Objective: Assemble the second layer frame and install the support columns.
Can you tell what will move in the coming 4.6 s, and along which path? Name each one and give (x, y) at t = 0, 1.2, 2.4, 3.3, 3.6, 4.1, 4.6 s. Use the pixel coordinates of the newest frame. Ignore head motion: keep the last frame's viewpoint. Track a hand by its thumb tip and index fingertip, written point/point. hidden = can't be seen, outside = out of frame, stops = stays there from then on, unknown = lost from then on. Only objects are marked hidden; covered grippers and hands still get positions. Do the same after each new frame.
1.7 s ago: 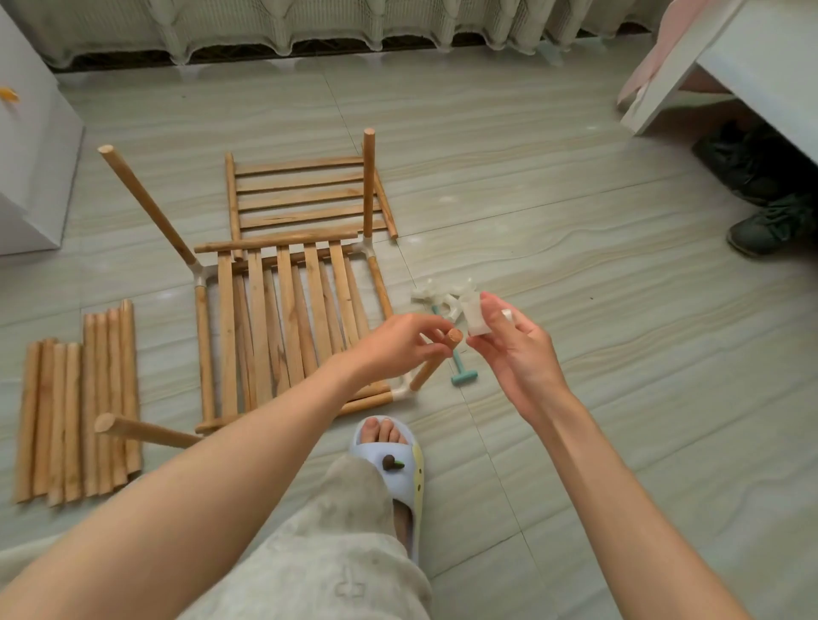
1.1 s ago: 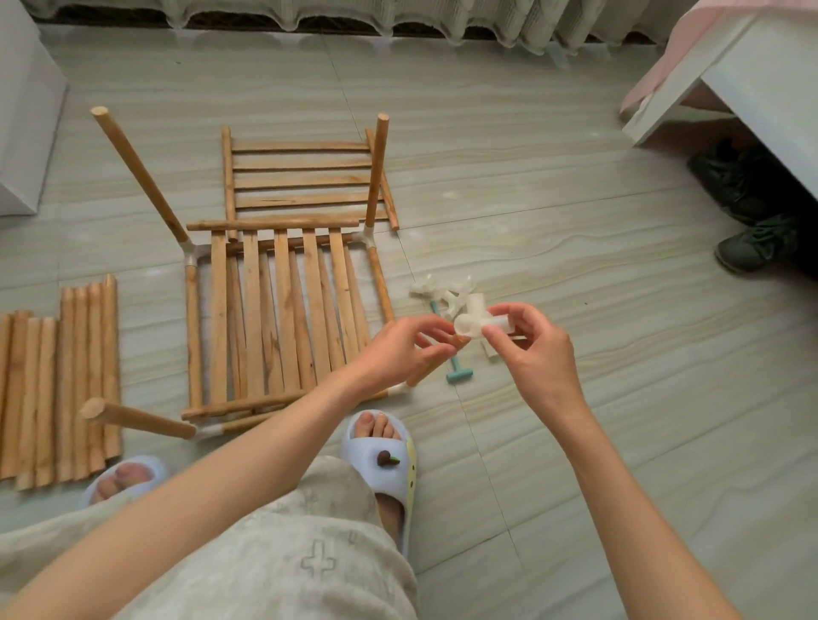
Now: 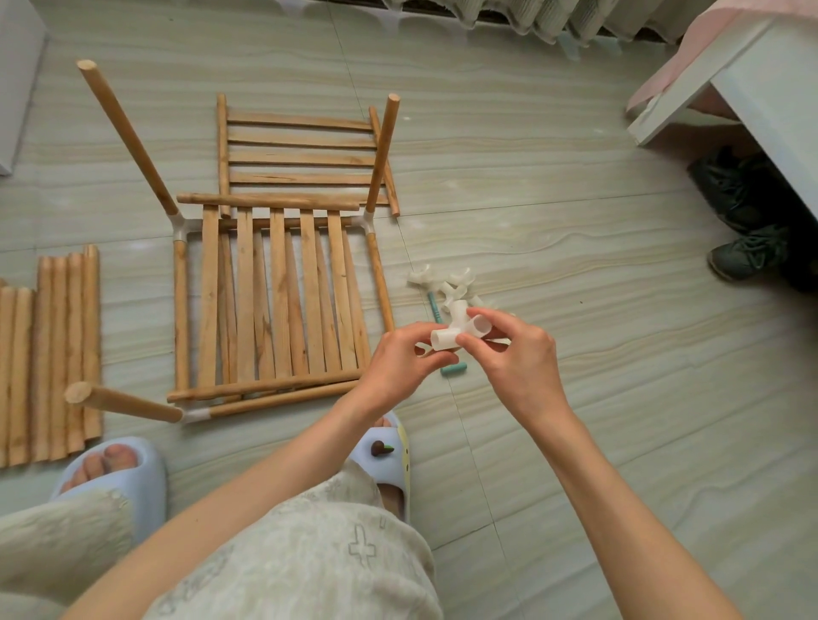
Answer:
slatted wooden shelf panel: (276, 291) (276, 291) (276, 291) (277, 285) (283, 274) (268, 235) (276, 286)
left hand: (457, 355)/(457, 332) (453, 346)/(451, 341) (444, 351)/(441, 345) (339, 379)/(341, 359) (349, 364)/(341, 354) (346, 264)/(334, 262) (370, 325)/(349, 320)
right hand: (458, 333)/(463, 305) (447, 330)/(452, 318) (444, 337)/(460, 340) (455, 324)/(466, 298) (453, 323)/(467, 297) (447, 323)/(462, 289) (448, 320)/(464, 289)

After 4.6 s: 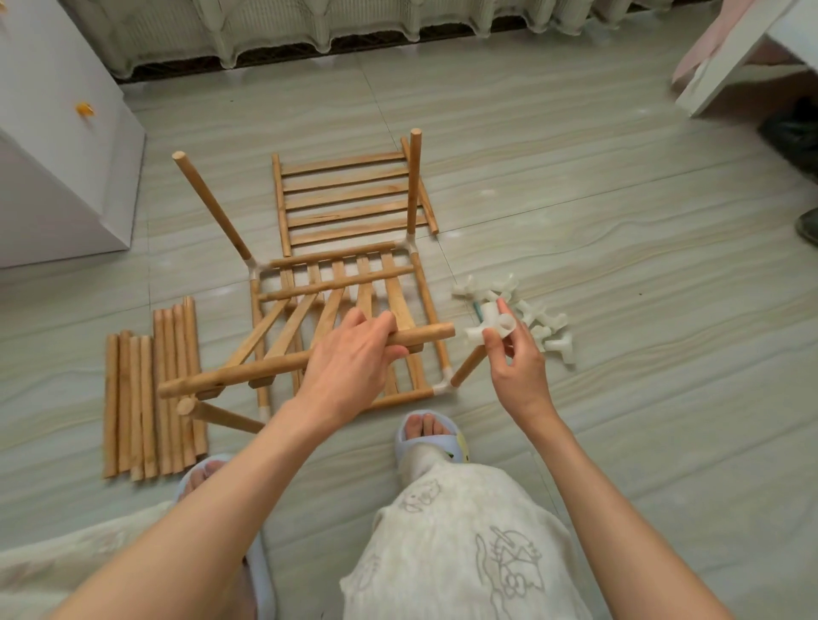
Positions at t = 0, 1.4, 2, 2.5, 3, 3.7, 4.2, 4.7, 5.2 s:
white plastic corner connector: (492, 323) (480, 333) (485, 330) (476, 340) (472, 350) (366, 359) (365, 365) (361, 369) (269, 408)
slatted wooden shelf panel: (326, 314) (350, 278) (338, 280) (335, 280) (334, 289) (282, 273) (274, 273) (272, 264) (274, 272)
wooden rack base with four posts: (348, 330) (348, 330) (348, 330) (348, 330) (348, 330) (348, 330) (308, 316) (305, 308) (299, 314)
left hand: (408, 339)/(390, 337) (423, 356)/(414, 351) (433, 357)/(416, 350) (434, 356)/(414, 354) (434, 359)/(418, 359) (306, 368)/(308, 348) (269, 327)/(215, 330) (282, 328)/(214, 321) (215, 330)/(166, 301)
right hand: (484, 327)/(497, 297) (471, 332)/(484, 307) (507, 275)/(473, 295) (466, 278)/(463, 297) (462, 292)/(458, 310) (367, 339)/(352, 342) (417, 223)/(420, 217) (411, 177)/(415, 174) (425, 227)/(426, 231)

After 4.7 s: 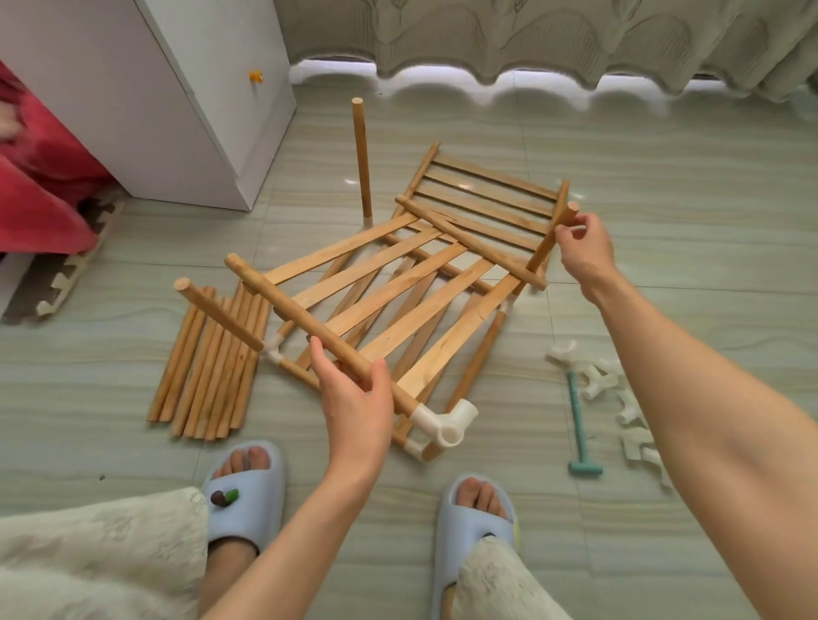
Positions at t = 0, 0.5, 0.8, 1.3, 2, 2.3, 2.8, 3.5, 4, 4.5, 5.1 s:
white plastic corner connector: (446, 426) (337, 430) (276, 380) (269, 353) (271, 348) (269, 355) (265, 353) (261, 351) (261, 351) (261, 351) (272, 351)
slatted wooden shelf panel: (396, 289) (389, 290) (410, 288) (415, 286) (398, 267) (400, 271) (386, 270) (372, 266) (382, 270) stops
wooden dowel rod: (252, 358) (252, 358) (252, 358) (252, 358) (252, 358) (252, 358) (252, 358) (260, 332) (234, 291) (275, 110) (470, 351)
left hand: (379, 354)/(315, 324) (313, 332)/(277, 287) (308, 280)/(289, 251) (303, 275)/(297, 281) (285, 266)/(277, 271) (287, 258)/(280, 209) (166, 307)/(173, 266) (243, 385)/(243, 366) (209, 353)/(207, 344) (239, 273)/(248, 243) (256, 346)/(260, 334)
right hand: (559, 223)/(562, 219) (561, 286)/(560, 289) (559, 366)/(571, 378) (543, 376)/(558, 393) (533, 380)/(546, 386) (475, 386)/(488, 395) (204, 310)/(231, 265) (217, 303)/(229, 281) (226, 303)/(234, 271) (216, 111)/(208, 124) (414, 345)/(428, 334)

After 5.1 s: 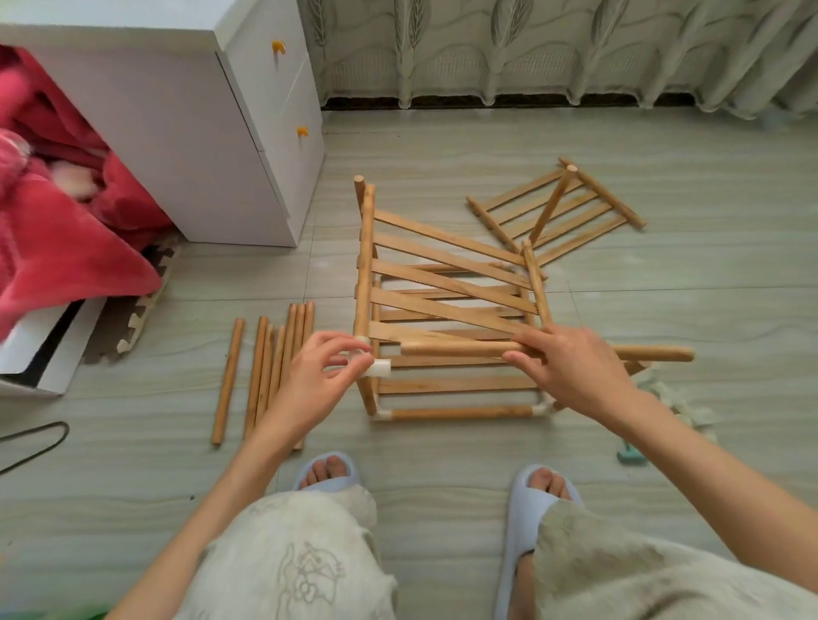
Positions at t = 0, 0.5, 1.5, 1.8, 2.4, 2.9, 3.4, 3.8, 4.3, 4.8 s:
white plastic corner connector: (369, 364) (365, 364) (345, 350) (353, 352) (313, 351) (313, 351) (313, 351) (315, 341) stops
slatted wooden shelf panel: (450, 284) (450, 284) (450, 284) (450, 284) (450, 284) (472, 294) (458, 290) (453, 286) stops
wooden dowel rod: (543, 350) (515, 375) (483, 369) (481, 378) (468, 371) (491, 377) (478, 377) (472, 375) stops
white plastic corner connector: hidden (671, 428) (671, 428) (671, 428) (681, 429) (686, 429) (660, 419) (666, 386) (631, 388) (631, 386)
left hand: (373, 357)/(376, 346) (365, 360)/(368, 345) (345, 342)/(348, 321) (377, 318)/(379, 284) (649, 393)/(646, 374) (648, 394)/(625, 393) (628, 417)/(616, 383) (596, 406)/(589, 387) (590, 397)/(579, 393) (592, 400)/(585, 388)
right hand: (502, 347)/(506, 339) (479, 378)/(484, 368) (440, 366)/(445, 367) (459, 365)/(454, 348) (694, 408)/(691, 395) (688, 428)/(698, 410) (666, 408)/(663, 412) (668, 355)/(684, 387) (623, 350)/(651, 378) (614, 383)/(615, 373)

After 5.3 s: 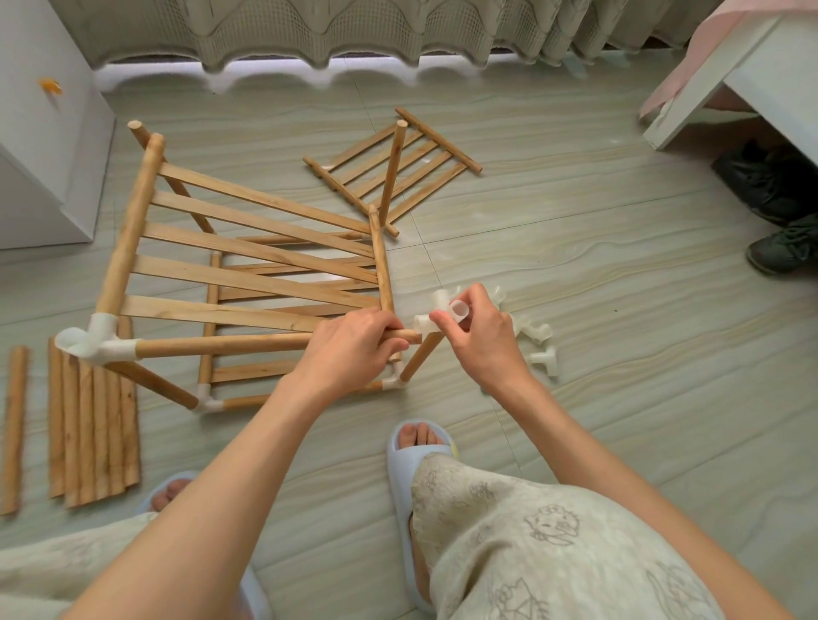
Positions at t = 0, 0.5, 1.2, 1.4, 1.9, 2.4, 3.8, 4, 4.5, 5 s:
white plastic corner connector: (96, 343) (91, 339) (87, 344) (84, 354) (84, 319) (70, 231) (50, 162) (50, 163) (59, 161) (62, 161)
slatted wooden shelf panel: (262, 252) (258, 248) (260, 251) (259, 253) (273, 249) (270, 239) (253, 240) (252, 240) (255, 236) (257, 230)
wooden rack base with four posts: (299, 317) (299, 317) (299, 317) (299, 317) (299, 317) (314, 305) (216, 336) stops
wooden dowel rod: (275, 343) (274, 332) (273, 338) (271, 341) (261, 333) (190, 306) (58, 285) (58, 287) (67, 281) (64, 283)
white plastic corner connector: (441, 314) (443, 314) (433, 321) (420, 323) (411, 334) (318, 372) (94, 408) (96, 408) (106, 405) (102, 406)
left hand: (409, 331)/(403, 324) (409, 322)/(399, 312) (379, 331)/(367, 326) (385, 331)/(368, 333) (369, 340)/(361, 339) (260, 357)/(271, 339) (130, 389)/(92, 360) (136, 382)/(96, 358) (142, 388)/(97, 358) (134, 395)/(90, 363)
right hand: (431, 309)/(454, 310) (432, 310)/(457, 318) (451, 262)/(407, 282) (437, 271)/(399, 284) (422, 294)/(392, 303) (329, 371)/(323, 346) (259, 348)/(240, 365) (256, 351)/(240, 373) (186, 389)/(184, 368) (194, 374)/(164, 366)

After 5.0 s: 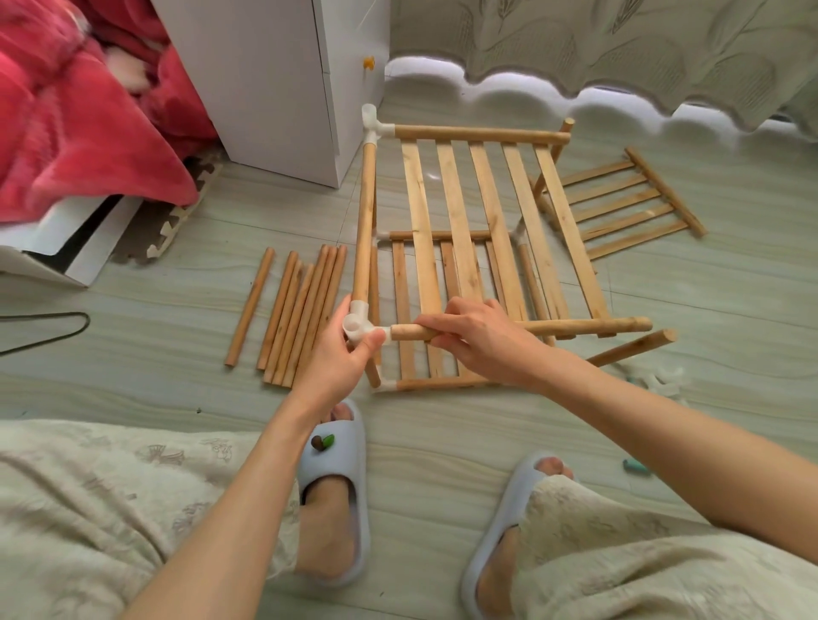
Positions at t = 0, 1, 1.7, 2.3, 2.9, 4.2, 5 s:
white plastic corner connector: (374, 127) (379, 133) (415, 128) (445, 99) (566, 103) (633, 127) (650, 142)
slatted wooden shelf panel: (491, 228) (500, 233) (512, 242) (503, 226) (513, 222) (519, 202) (525, 219)
wooden rack base with four posts: (454, 307) (454, 307) (454, 307) (471, 305) (495, 298) (495, 291) (493, 319)
wooden dowel rod: (364, 222) (378, 230) (394, 217) (395, 176) (472, 130) (535, 115) (545, 123)
white plastic corner connector: (362, 326) (384, 338) (379, 318) (340, 253) (372, 155) (436, 93) (438, 100)
left hand: (383, 328)/(355, 289) (398, 346)/(375, 304) (386, 322)/(379, 289) (369, 255)/(328, 242) (461, 298)/(405, 253) (389, 239)/(378, 229) (417, 252)/(404, 194)
right hand: (430, 331)/(406, 315) (442, 349)/(438, 337) (425, 342)/(423, 331) (545, 360)/(551, 325) (487, 357)/(480, 325) (635, 312)/(636, 310) (601, 322)/(621, 286)

